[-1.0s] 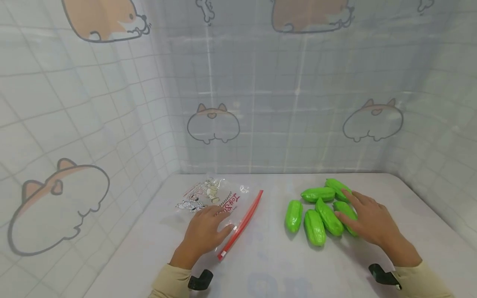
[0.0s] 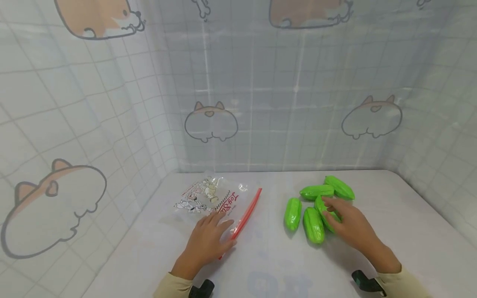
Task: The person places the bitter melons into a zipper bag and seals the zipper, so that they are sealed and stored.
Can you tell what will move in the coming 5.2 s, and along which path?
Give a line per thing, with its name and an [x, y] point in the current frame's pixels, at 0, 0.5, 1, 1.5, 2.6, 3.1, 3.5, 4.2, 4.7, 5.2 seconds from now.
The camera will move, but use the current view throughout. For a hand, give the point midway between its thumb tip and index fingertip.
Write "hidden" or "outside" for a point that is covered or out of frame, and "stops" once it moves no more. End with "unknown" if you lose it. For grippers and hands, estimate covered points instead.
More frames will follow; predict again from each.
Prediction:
clear zipper bag with red seal: [221, 209] [221, 209] [224, 209] [225, 208] [228, 205] [228, 205] [229, 204] [231, 202] stops
right hand: [315, 207] [304, 214] [286, 217] [264, 222] [243, 224] [242, 223] [241, 224] [241, 230] stops

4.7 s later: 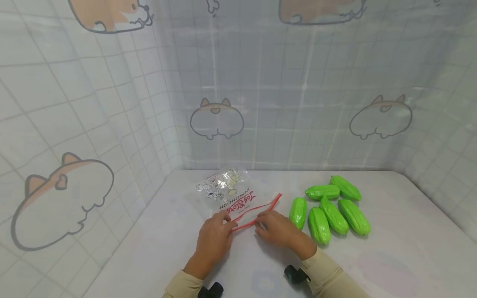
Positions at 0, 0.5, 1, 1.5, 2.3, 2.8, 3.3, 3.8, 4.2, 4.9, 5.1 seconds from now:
left hand: [224, 228] [222, 229] [222, 222] [222, 219] [220, 217] [218, 217] [221, 223] stops
right hand: [245, 228] [245, 228] [244, 230] [243, 231] [243, 229] [243, 228] [243, 228] [241, 231] [246, 229] [263, 224] [269, 221]

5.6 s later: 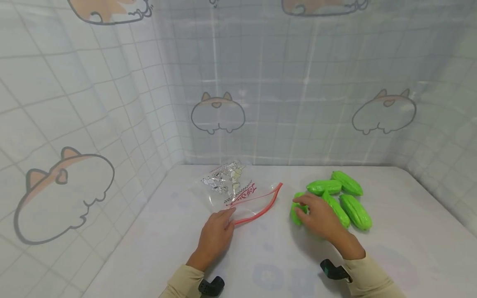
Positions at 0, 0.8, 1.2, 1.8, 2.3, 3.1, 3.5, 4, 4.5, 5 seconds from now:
green bitter melon: [299, 208] [298, 208] [299, 208] [297, 208] [297, 207] [296, 202] [294, 204] [290, 206] [289, 207] [289, 211]

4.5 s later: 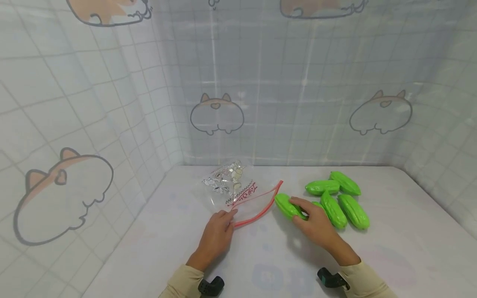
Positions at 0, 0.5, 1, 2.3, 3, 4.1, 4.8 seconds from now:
green bitter melon: [288, 207] [289, 209] [287, 210] [279, 215] [275, 215] [264, 218] [258, 217]
right hand: [282, 209] [286, 211] [286, 212] [277, 217] [271, 217] [258, 220] [253, 220]

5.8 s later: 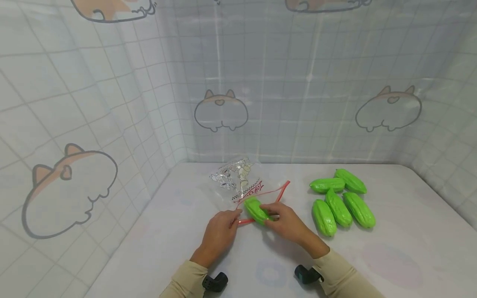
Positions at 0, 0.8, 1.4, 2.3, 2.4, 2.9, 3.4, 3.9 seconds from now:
green bitter melon: [257, 211] [255, 207] [255, 207] [254, 202] [255, 203] [255, 200] [256, 197] [256, 195]
right hand: [252, 216] [251, 213] [251, 220] [243, 226] [244, 226] [245, 221] [247, 217] [246, 215]

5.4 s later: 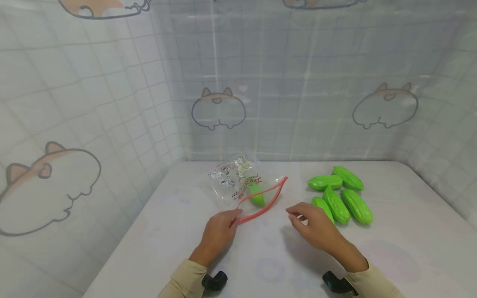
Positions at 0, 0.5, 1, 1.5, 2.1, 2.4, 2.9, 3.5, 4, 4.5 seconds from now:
green bitter melon: [323, 209] [323, 209] [323, 209] [321, 216] [320, 214] [319, 213] [317, 214] [314, 211] [309, 212] [302, 216]
right hand: [279, 217] [306, 209] [315, 210] [314, 214] [311, 218] [310, 219] [309, 218] [308, 215] [305, 214] [299, 215]

